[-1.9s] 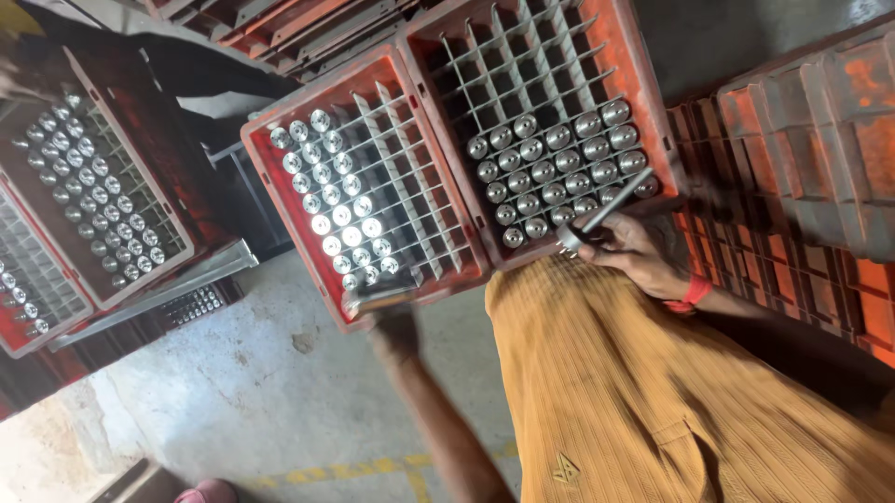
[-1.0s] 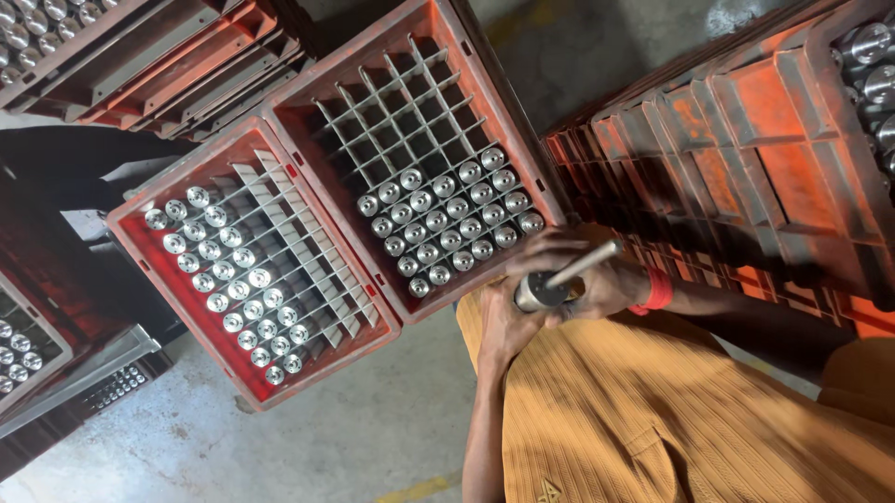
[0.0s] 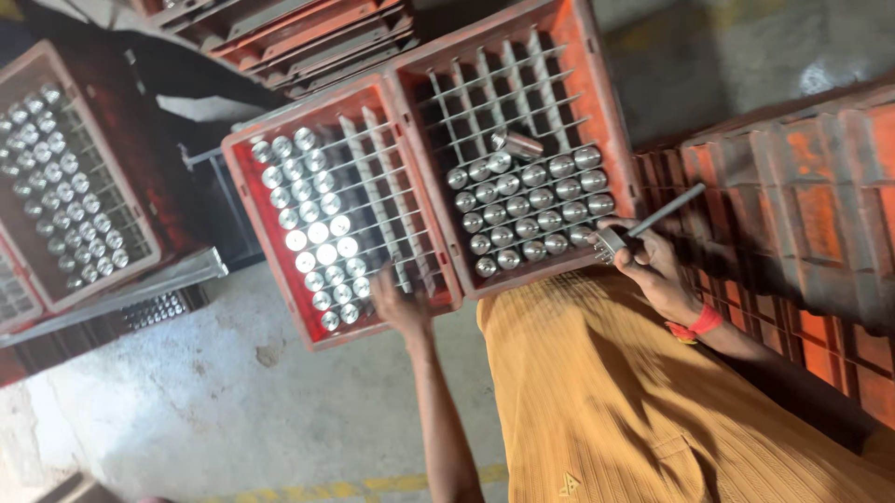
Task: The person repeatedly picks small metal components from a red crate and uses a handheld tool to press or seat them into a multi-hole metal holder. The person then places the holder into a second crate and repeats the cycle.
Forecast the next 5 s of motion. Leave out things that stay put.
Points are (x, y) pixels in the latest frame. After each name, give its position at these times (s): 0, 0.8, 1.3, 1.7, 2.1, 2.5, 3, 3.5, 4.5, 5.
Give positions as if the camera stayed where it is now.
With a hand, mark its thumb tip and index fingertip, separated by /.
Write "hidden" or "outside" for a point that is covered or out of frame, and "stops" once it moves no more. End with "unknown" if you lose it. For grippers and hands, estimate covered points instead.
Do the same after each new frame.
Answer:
steel pin tool with rod handle: (636, 231) (570, 245) (612, 271) (632, 283) (612, 296) (603, 300) (642, 339) (635, 276) (700, 220) (681, 222)
shiny steel cylinder: (362, 286) (432, 285) (581, 291) (598, 301) (559, 292) (551, 288) (576, 297) (576, 283) (583, 256) (558, 157)
left hand: (416, 278)/(392, 260) (458, 268)/(453, 280) (603, 303)/(583, 277) (615, 309)/(604, 297) (567, 317)/(565, 291) (558, 317)/(557, 276) (575, 321)/(581, 278) (587, 311)/(582, 277) (611, 266)/(587, 252) (542, 187)/(545, 169)
right hand: (612, 253)/(602, 224) (554, 283)/(541, 247) (589, 317)/(573, 265) (607, 333)/(593, 256) (565, 340)/(588, 249) (547, 317)/(587, 240) (581, 351)/(628, 293) (613, 312)/(615, 256) (713, 182)/(686, 199) (678, 184)/(658, 207)

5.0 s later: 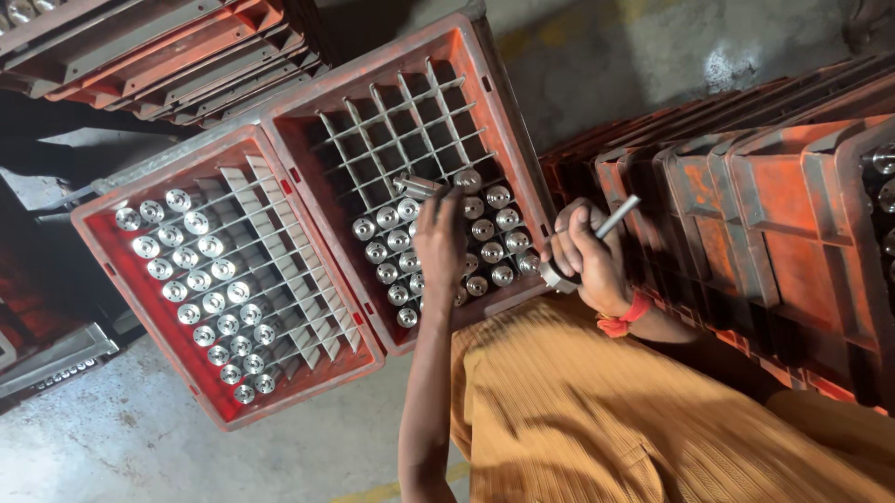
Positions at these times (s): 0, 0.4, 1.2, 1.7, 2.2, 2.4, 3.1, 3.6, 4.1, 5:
steel pin tool with rod handle: (587, 245) (583, 236) (530, 246) (519, 253) (501, 271) (520, 284) (573, 343) (620, 219) (621, 210) (552, 263)
shiny steel cylinder: (264, 384) (264, 384) (271, 367) (244, 422) (455, 332) (464, 330) (489, 285) (503, 258) (486, 173) (486, 173)
shiny steel cylinder: (245, 394) (245, 394) (245, 394) (245, 394) (245, 394) (245, 394) (245, 394) (245, 394) (245, 394) (232, 421)
left hand: (456, 201)/(456, 182) (396, 191)/(404, 190) (298, 358)/(259, 363) (254, 428)/(228, 426) (493, 321)/(471, 312) (493, 315)/(471, 305) (531, 344)/(522, 346) (520, 274)/(491, 246) (450, 254)/(445, 238) (250, 399)/(221, 409)
right hand: (582, 207)/(565, 230) (577, 196)/(563, 220) (520, 235)/(497, 258) (499, 293)/(484, 257) (487, 325)/(470, 268) (503, 333)/(489, 278) (533, 361)/(513, 365) (605, 184)/(585, 194) (615, 175)/(599, 180) (524, 258)/(518, 275)

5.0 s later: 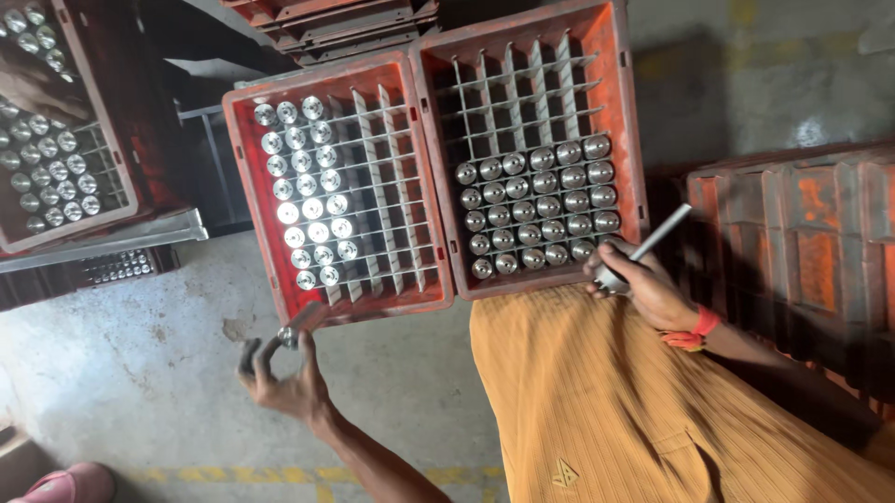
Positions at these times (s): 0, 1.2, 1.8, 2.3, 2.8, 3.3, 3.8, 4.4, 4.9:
steel pin tool with rod handle: (633, 256) (634, 237) (650, 221) (666, 211) (618, 249) (628, 240) (622, 239) (639, 239) (652, 241)
shiny steel cylinder: (301, 324) (581, 277) (457, 152) stops
shiny steel cylinder: (329, 275) (329, 275) (329, 275) (328, 281) (339, 300) (576, 272) (569, 275) (485, 148) (485, 148)
left hand: (314, 314)/(284, 318) (600, 298)/(586, 273) (446, 190)/(454, 152) (349, 278)/(307, 278) (354, 289)/(337, 276) (573, 285)/(561, 268) (585, 292)/(560, 271) (457, 194)/(461, 175) (328, 290)/(291, 275)
right hand: (606, 245)/(595, 262) (628, 211)/(607, 227) (657, 184)/(639, 200) (667, 174)/(649, 186) (607, 217)/(596, 230) (635, 198)/(612, 213) (624, 203)/(607, 219) (643, 200)/(625, 216) (648, 206)/(634, 219)

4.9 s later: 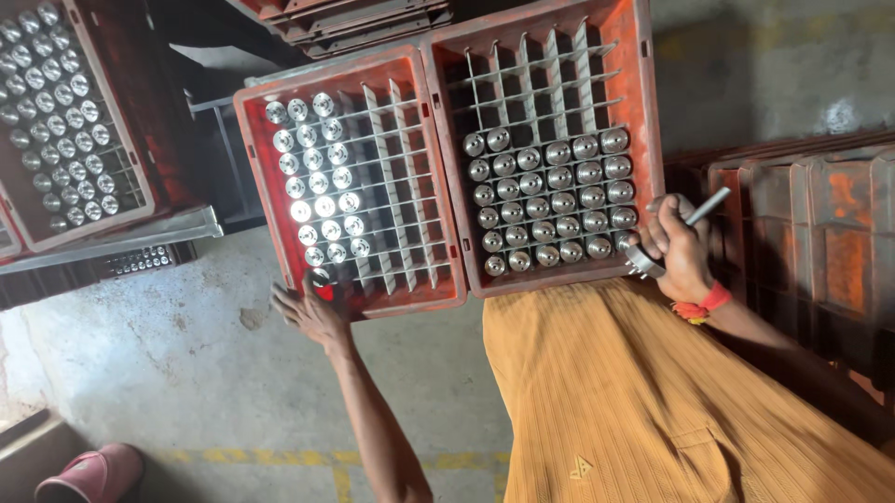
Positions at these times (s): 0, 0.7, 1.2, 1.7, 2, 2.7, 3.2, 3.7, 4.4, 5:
steel pin tool with rod handle: (671, 235) (625, 243) (637, 246) (656, 245) (715, 178) (681, 238) (661, 236) (642, 235) (624, 246) (755, 186)
shiny steel cylinder: (319, 277) (485, 261) (594, 280) (612, 282) (559, 237) (526, 135) stops
shiny steel cylinder: (359, 247) (359, 247) (359, 247) (359, 247) (359, 247) (359, 247) (361, 252) (552, 274) (591, 286) (549, 170)
left hand: (342, 283)/(305, 268) (510, 249)/(498, 257) (611, 296)/(592, 278) (620, 301)/(609, 283) (576, 248)/(554, 222) (438, 229)/(428, 215) (372, 265)/(342, 251) (571, 283)/(554, 279) (613, 307)/(591, 280) (547, 199)/(524, 160)
right hand: (668, 198)/(654, 212) (613, 207)/(601, 221) (632, 203)/(614, 223) (646, 216)/(631, 232) (728, 137)/(699, 152) (683, 203)/(668, 215) (657, 203)/(645, 218) (632, 198)/(616, 217) (616, 217)/(597, 233) (781, 144)/(749, 155)

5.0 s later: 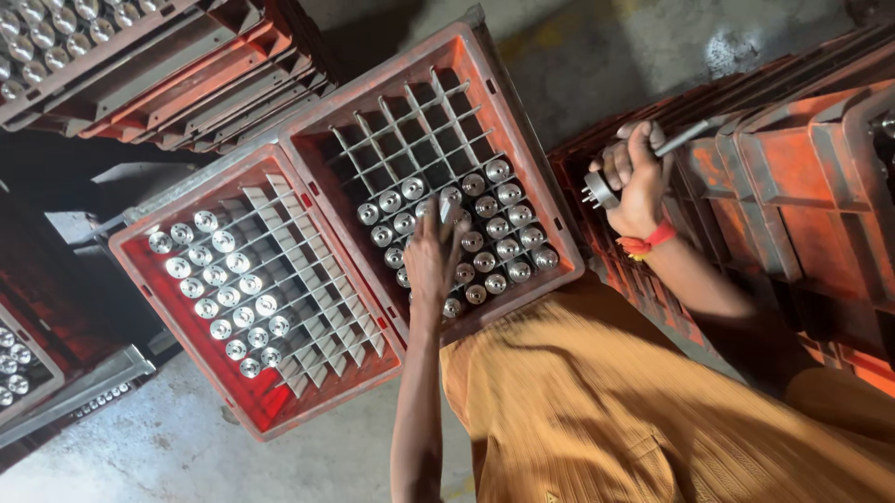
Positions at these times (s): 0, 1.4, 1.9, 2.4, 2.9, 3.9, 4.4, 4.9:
steel pin tool with rod handle: (636, 168) (545, 245) (553, 266) (614, 194) (585, 232) (589, 246) (555, 252) (543, 276)
shiny steel cylinder: (449, 207) (435, 173) stops
shiny steel cylinder: (270, 358) (403, 305) (518, 312) (461, 230) (460, 159) stops
shiny steel cylinder: (250, 367) (250, 367) (250, 367) (250, 367) (250, 367) (265, 408) (511, 304) (518, 316)
left hand: (464, 226)/(431, 196) (431, 288)/(428, 283) (542, 317)/(532, 298) (477, 236)/(442, 213) (459, 220)/(457, 198) (279, 413)/(251, 418) (531, 303)/(514, 298) (545, 315)/(526, 300)
right hand: (644, 125)/(622, 141) (529, 214)/(525, 231) (537, 238)/(524, 253) (615, 156)/(596, 171) (580, 196)/(568, 210) (575, 213)/(565, 228) (537, 216)/(526, 236) (523, 255)/(512, 267)

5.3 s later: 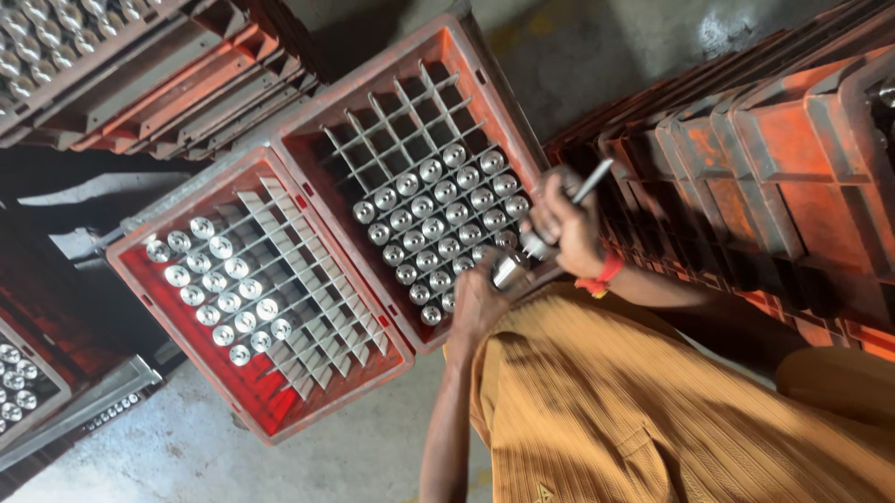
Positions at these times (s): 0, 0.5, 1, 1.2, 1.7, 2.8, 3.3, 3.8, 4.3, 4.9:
steel pin tool with rod handle: (564, 212) (576, 211) (578, 221) (566, 228) (528, 238) (580, 194) (583, 214) (573, 230) (535, 230) (535, 236)
shiny steel cylinder: (509, 270) (477, 137) stops
shiny steel cylinder: (281, 328) (281, 328) (281, 328) (276, 328) (448, 289) (342, 186) stops
shiny steel cylinder: (260, 341) (260, 341) (260, 341) (260, 341) (260, 341) (260, 341) (260, 341) (252, 373) (499, 278) (516, 283)
left hand: (530, 277)/(507, 252) (475, 173)/(471, 149) (305, 307)/(282, 316) (302, 309)/(268, 319) (473, 268)/(461, 267) (343, 211)/(331, 168) (295, 307)/(266, 310) (266, 380)/(241, 371) (523, 276)/(509, 264) (543, 286)/(526, 273)
right hand: (558, 175)/(546, 194) (572, 176)/(557, 193) (565, 185)/(556, 204) (552, 199)/(545, 215) (509, 205)/(501, 221) (571, 158)/(559, 174) (566, 183)/(560, 199) (556, 202)/(549, 216) (518, 197)/(509, 215) (517, 215)/(509, 231)

